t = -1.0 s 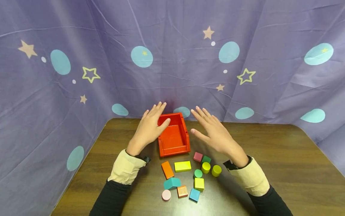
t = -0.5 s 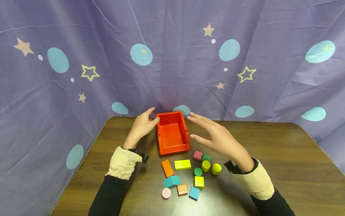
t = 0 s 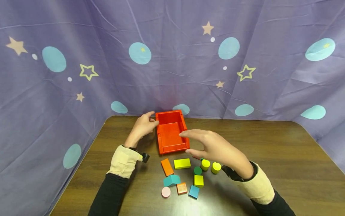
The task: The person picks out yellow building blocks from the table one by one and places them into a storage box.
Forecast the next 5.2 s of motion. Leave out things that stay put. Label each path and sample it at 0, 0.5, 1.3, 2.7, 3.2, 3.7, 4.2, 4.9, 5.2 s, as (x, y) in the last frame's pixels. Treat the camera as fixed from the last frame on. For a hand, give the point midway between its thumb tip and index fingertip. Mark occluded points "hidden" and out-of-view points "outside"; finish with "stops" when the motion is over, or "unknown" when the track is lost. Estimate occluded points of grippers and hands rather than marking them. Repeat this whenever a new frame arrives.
left hand: (152, 116) (154, 120) (154, 121) (154, 121) (154, 121) (154, 121) (154, 122) (154, 126) (154, 127)
right hand: (180, 144) (178, 156) (177, 165) stops

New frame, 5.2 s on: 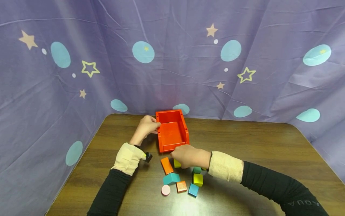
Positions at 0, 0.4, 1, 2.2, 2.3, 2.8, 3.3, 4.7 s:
yellow rectangular block: (178, 163) (177, 163) (178, 151) (176, 124) (175, 122) (175, 117) (171, 113) (165, 113)
right hand: (176, 163) (174, 164) (173, 152) (171, 127) (171, 125) (170, 120) (167, 114) (162, 114)

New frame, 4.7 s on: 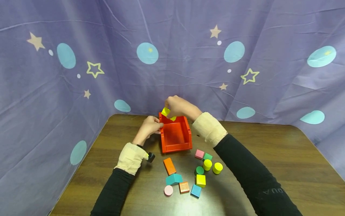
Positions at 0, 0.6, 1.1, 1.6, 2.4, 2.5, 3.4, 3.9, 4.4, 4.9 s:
yellow rectangular block: (168, 114) (169, 116) (168, 119) (168, 122) (170, 122) (170, 122) (171, 126) (172, 127) stops
right hand: (165, 115) (167, 115) (166, 118) (166, 119) (168, 120) (168, 121) (165, 123) (165, 125) (165, 126) (166, 127)

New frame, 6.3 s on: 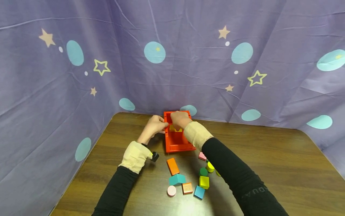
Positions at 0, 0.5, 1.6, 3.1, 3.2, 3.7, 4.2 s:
right hand: (172, 126) (173, 126) (175, 119) (197, 148) (199, 149) (202, 156) (202, 158)

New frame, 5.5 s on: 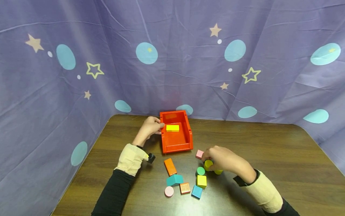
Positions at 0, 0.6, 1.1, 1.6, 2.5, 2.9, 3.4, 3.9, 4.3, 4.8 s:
yellow cylinder block: (209, 165) (208, 165) (209, 166) (208, 167) (208, 166) (208, 163) (209, 158) (208, 151) (201, 147) (191, 139)
right hand: (204, 167) (203, 168) (204, 170) (202, 171) (202, 171) (202, 165) (204, 161) (203, 154) (196, 149) (185, 142)

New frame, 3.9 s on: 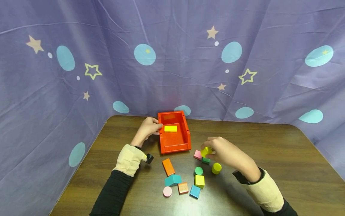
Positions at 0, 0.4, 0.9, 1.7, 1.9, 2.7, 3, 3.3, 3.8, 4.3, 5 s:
yellow cylinder block: (206, 151) (199, 147) (189, 140) (178, 131) (176, 130) (170, 130) (169, 131) (168, 133) (167, 135) (167, 139) hidden
right hand: (201, 155) (194, 150) (183, 143) (172, 133) (170, 132) (164, 132) (163, 134) (163, 135) (163, 137) (165, 139) (165, 141)

